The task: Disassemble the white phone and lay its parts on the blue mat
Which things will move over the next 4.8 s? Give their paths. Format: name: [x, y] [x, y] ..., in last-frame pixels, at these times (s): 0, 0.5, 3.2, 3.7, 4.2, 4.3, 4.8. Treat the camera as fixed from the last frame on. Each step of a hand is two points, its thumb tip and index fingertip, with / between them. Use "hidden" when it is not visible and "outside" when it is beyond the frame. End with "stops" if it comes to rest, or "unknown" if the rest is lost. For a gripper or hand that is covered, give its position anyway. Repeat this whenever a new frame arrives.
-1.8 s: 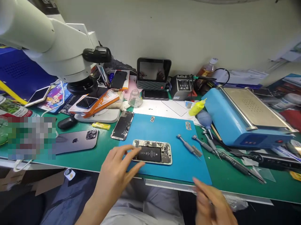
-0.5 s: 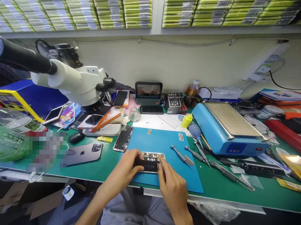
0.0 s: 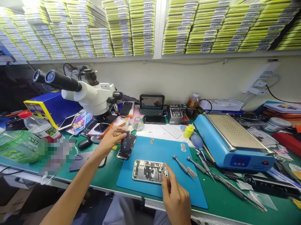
black phone battery: [125, 136] [139, 145] stops
detached phone screen: [127, 147] [127, 147] [120, 139] [122, 136] [120, 138] stops
left hand: [128, 133]/[129, 131] [145, 139]/[144, 134] [122, 143]/[118, 136] [123, 141]/[120, 134] [120, 143]/[117, 136] stops

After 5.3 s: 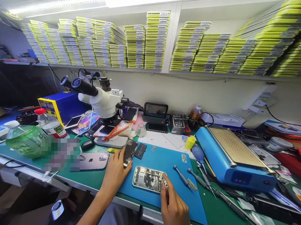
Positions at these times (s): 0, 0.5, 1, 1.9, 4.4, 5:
black phone battery: [140, 151] [141, 153] [141, 145] [128, 151] [125, 152] [125, 152]
left hand: [128, 159]/[126, 147] [140, 156]/[142, 146] [143, 147]/[145, 140] [128, 156]/[132, 146] unknown

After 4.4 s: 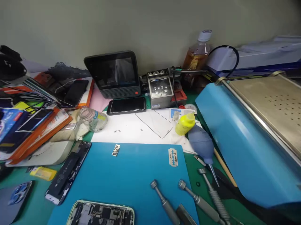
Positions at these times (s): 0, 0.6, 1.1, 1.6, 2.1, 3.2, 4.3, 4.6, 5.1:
opened white phone chassis: [101, 217] [101, 217] [101, 217] outside outside outside outside outside outside

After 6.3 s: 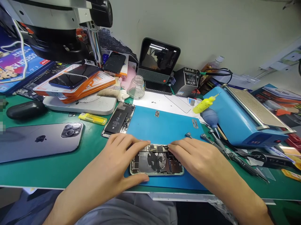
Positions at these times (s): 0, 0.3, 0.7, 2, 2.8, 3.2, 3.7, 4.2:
opened white phone chassis: [157, 160] [157, 160] [157, 160] [157, 186] stops
left hand: [145, 171]/[151, 144] [145, 171]/[151, 144] [146, 172]/[152, 145] outside/[161, 172] [145, 217]/[160, 171] [146, 217]/[158, 173] [147, 215]/[160, 173] [145, 214]/[158, 171]
right hand: [176, 148]/[170, 150] [175, 148]/[170, 150] [175, 147]/[171, 150] [171, 157]/[168, 159] [169, 156]/[167, 160] [169, 153]/[165, 161] [169, 152]/[166, 162] [194, 160]/[186, 156]

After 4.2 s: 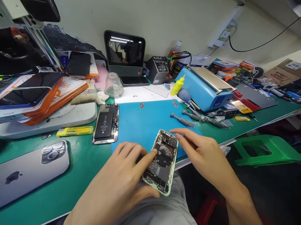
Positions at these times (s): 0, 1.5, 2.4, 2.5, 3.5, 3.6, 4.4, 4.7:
opened white phone chassis: [161, 162] [155, 139] stops
gray precision screwdriver: [182, 121] [192, 117] [181, 123] [179, 124] [192, 123] [203, 123] [199, 124] [209, 117]
left hand: [158, 189]/[158, 152] [148, 147]/[159, 127] [153, 151]/[165, 140] [153, 150]/[166, 140] [153, 150]/[167, 140] [152, 150]/[166, 140] stops
right hand: [182, 131]/[175, 131] [190, 118]/[186, 115] [174, 130]/[187, 113] [173, 131]/[185, 113] [180, 129]/[198, 113] [187, 127]/[209, 110] [188, 128]/[205, 111] [199, 119]/[221, 101]

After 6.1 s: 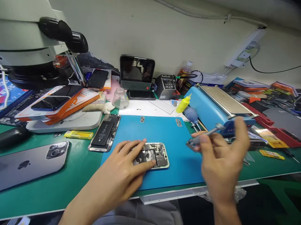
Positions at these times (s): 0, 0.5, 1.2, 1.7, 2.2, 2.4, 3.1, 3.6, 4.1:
gray precision screwdriver: [203, 137] [173, 149] [173, 149] [168, 151] [170, 151] [171, 152] [175, 149] [173, 151] [173, 151]
left hand: [142, 170]/[156, 163] [140, 168]/[156, 161] [141, 169]/[157, 160] [141, 169]/[155, 161] [141, 166]/[154, 159] [150, 160]/[153, 162] [153, 161]/[155, 165] stops
right hand: [200, 135]/[228, 117] [164, 154]/[176, 137] [165, 153]/[175, 136] [162, 154]/[168, 140] [169, 156]/[174, 136] [171, 156]/[177, 137] [172, 152]/[182, 135] [165, 153]/[178, 138] [172, 155]/[177, 136]

